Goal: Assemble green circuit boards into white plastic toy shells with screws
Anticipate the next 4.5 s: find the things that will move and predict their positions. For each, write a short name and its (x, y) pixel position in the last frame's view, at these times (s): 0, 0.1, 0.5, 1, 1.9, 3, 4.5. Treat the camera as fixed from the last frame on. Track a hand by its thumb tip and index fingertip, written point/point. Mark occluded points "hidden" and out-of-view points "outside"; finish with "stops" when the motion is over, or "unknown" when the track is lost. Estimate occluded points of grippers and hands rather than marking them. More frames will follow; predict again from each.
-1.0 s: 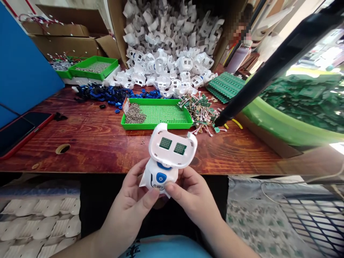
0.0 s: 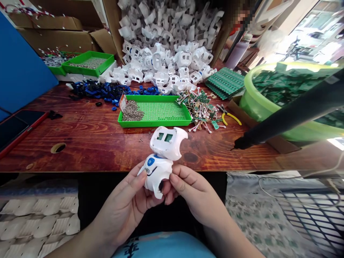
white robot toy shell with circuit boards: (161, 158) (161, 158) (161, 157) (160, 156) (159, 157) (158, 157) (188, 177)
left hand: (149, 171)/(159, 162) (149, 171)/(158, 161) (148, 171)/(154, 157) (149, 172)/(152, 156) (149, 179)/(142, 158) (148, 174)/(145, 157) (155, 183)/(180, 191)
right hand: (170, 175)/(167, 187) (170, 175)/(167, 183) (170, 176)/(170, 181) (168, 175)/(169, 179) (162, 181)/(166, 181) (164, 177)/(167, 182) (247, 210)/(238, 155)

